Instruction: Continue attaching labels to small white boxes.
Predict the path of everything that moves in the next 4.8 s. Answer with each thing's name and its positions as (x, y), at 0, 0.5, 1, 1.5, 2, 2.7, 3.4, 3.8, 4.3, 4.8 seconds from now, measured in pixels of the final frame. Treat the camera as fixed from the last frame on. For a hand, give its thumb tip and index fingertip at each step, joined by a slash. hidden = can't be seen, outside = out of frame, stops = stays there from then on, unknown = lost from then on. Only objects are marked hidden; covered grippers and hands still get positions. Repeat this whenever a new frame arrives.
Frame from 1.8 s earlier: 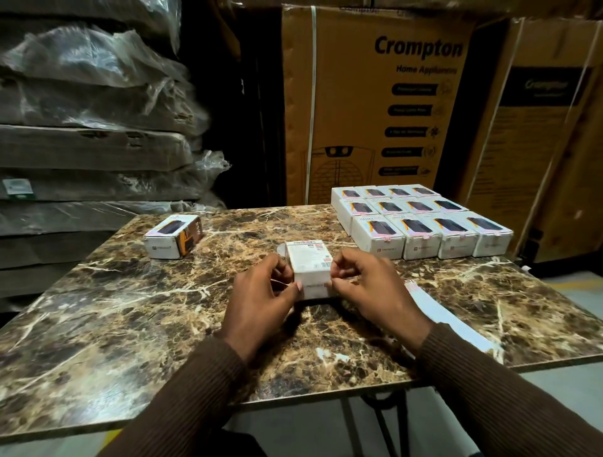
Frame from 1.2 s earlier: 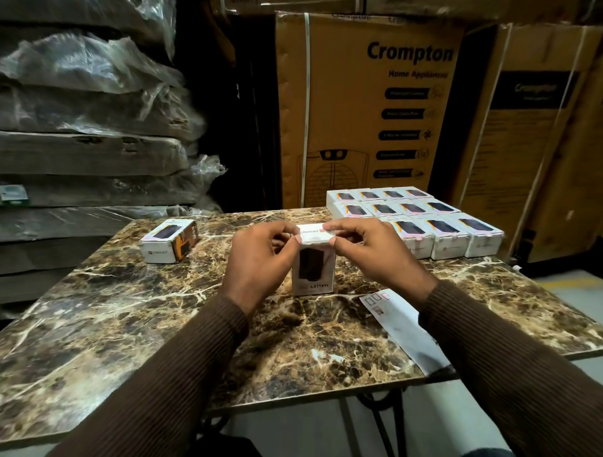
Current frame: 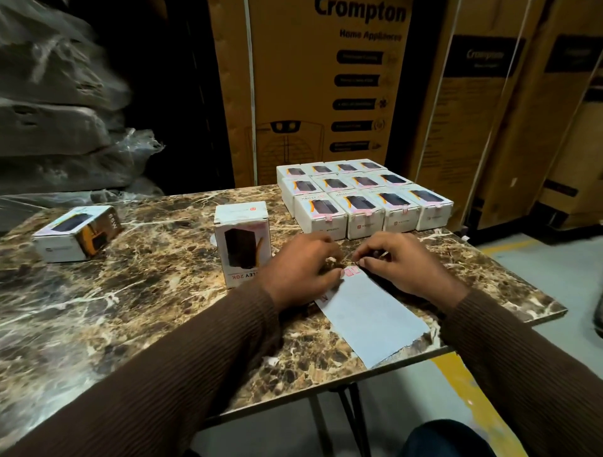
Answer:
white label backing sheet: (370, 316) (369, 319) (368, 319) (362, 320) (360, 320) (358, 318) (218, 331) stops
small red-printed label: (351, 271) (347, 275) (349, 275) (350, 275) (356, 274) (356, 268) (244, 218) (237, 221) stops
left hand: (344, 265)/(344, 256) (343, 271)/(340, 266) (342, 272)/(342, 271) (342, 271)/(341, 279) (343, 270)/(341, 276) (331, 257)/(338, 257) (222, 225)/(224, 210) (224, 224)/(223, 217) (232, 223)/(223, 221) (232, 226)/(222, 222)
right hand: (361, 261)/(354, 260) (351, 269)/(348, 268) (346, 266)/(349, 269) (353, 265)/(354, 270) (355, 262)/(355, 268) (359, 256)/(359, 261) (251, 209)/(252, 215) stops

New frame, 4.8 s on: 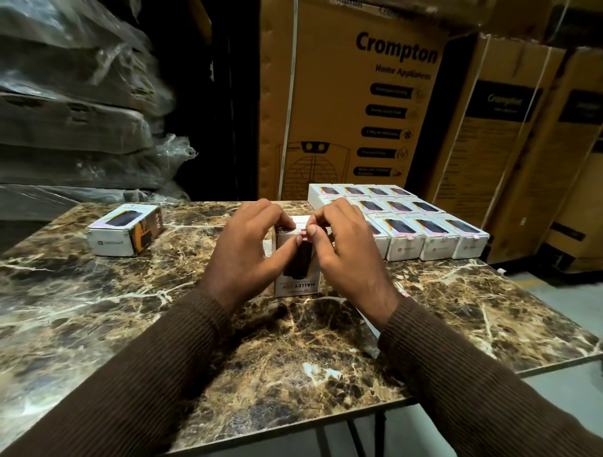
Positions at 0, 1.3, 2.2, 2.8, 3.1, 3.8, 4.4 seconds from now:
left hand: (297, 236)/(288, 231) (297, 235)/(286, 233) (294, 239)/(289, 231) (292, 240)/(286, 230) (293, 240)/(287, 230) (292, 239)/(287, 229) (270, 249)/(264, 242)
right hand: (314, 226)/(313, 229) (312, 235)/(307, 230) (314, 234)/(303, 221) (315, 231)/(312, 227) (305, 231)/(305, 227) (306, 229)/(305, 227) (328, 254)/(336, 251)

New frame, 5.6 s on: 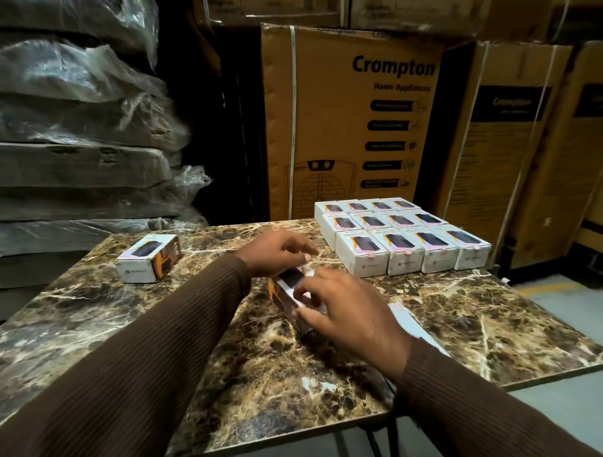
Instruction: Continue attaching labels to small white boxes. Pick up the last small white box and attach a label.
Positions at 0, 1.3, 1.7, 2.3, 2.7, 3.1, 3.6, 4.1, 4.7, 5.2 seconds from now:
small white product box: (291, 294) (299, 259) (295, 221) (306, 216) stops
small white product box: (149, 258) (149, 258) (149, 258) (149, 258) (149, 258) (149, 258) (148, 258) (208, 265) (290, 310) (287, 306)
left hand: (307, 257)/(316, 255) (291, 264)/(287, 253) (286, 225)/(283, 215) (298, 221)/(296, 209) (297, 221)/(295, 203) (201, 226)/(206, 223) (120, 257)/(131, 251) (192, 256)/(192, 257) (277, 309)/(274, 304) (275, 293)/(272, 275)
right hand: (292, 305)/(294, 291) (317, 258)/(312, 254) (311, 212)/(302, 215) (314, 210)/(311, 210) (307, 205)/(308, 209) (233, 236)/(237, 238) (163, 259)/(155, 251) (224, 255)/(222, 256) (309, 309)/(308, 305) (297, 290)/(293, 276)

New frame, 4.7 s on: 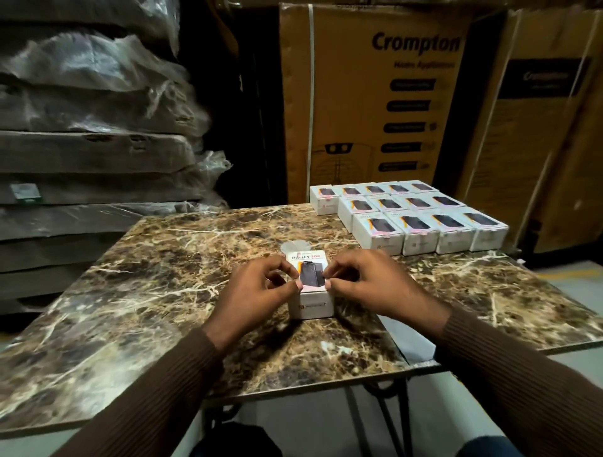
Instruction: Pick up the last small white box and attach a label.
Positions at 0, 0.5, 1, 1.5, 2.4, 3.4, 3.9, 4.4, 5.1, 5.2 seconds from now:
small white product box: (310, 284) (307, 281) (311, 267) (312, 270) (309, 266) (307, 258) (308, 250) stops
left hand: (299, 282)/(296, 278) (297, 268)/(294, 252) (293, 275)/(294, 254) (307, 253)/(303, 242) (282, 248)/(296, 241) (288, 241)/(293, 233) (289, 241)/(295, 233) (350, 279)/(356, 271) (375, 284)/(378, 283) (376, 287)/(379, 284)
right hand: (328, 282)/(327, 279) (317, 266)/(313, 253) (334, 276)/(324, 261) (333, 226)/(327, 221) (331, 227)/(331, 232) (326, 231)/(326, 234) (328, 230)/(327, 229) (404, 254)/(398, 252) (393, 284)/(388, 283) (392, 286)/(387, 285)

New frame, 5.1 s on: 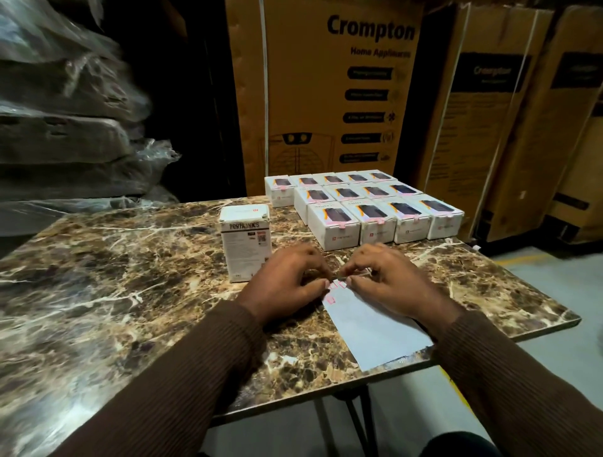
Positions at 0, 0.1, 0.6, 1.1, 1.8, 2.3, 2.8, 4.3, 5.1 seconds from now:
small red-printed label: hidden hidden hidden (370, 279) (370, 279) (367, 277) (368, 277) (341, 234) (249, 217)
left hand: (327, 280)/(331, 278) (328, 283)/(333, 280) (329, 283)/(331, 280) (351, 290)/(355, 273) (365, 297)/(362, 288) (367, 302)/(363, 288) (369, 310)/(364, 287) (265, 218)/(260, 200) (243, 221)/(241, 212)
right hand: (348, 278)/(342, 278) (347, 281)/(342, 280) (357, 269)/(349, 270) (385, 265)/(371, 270) (376, 273)/(367, 275) (370, 271)/(367, 275) (371, 273)/(368, 276) (344, 231)/(338, 234) (253, 210)/(252, 208)

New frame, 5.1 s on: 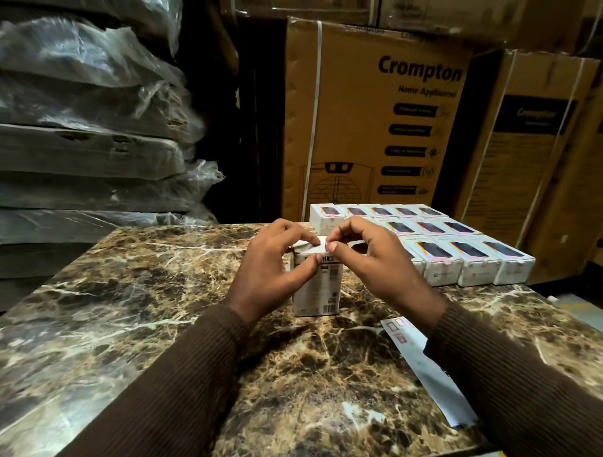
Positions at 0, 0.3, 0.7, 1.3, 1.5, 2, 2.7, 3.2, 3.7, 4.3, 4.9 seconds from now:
right hand: (330, 242)/(330, 241) (323, 249)/(324, 249) (325, 250)/(323, 250) (324, 249)/(325, 244) (325, 247)/(326, 235) (327, 253)/(324, 248) (329, 255)/(322, 249) (332, 253)/(325, 247) (326, 253)/(321, 248) (323, 254)/(324, 252) (323, 238)/(325, 235)

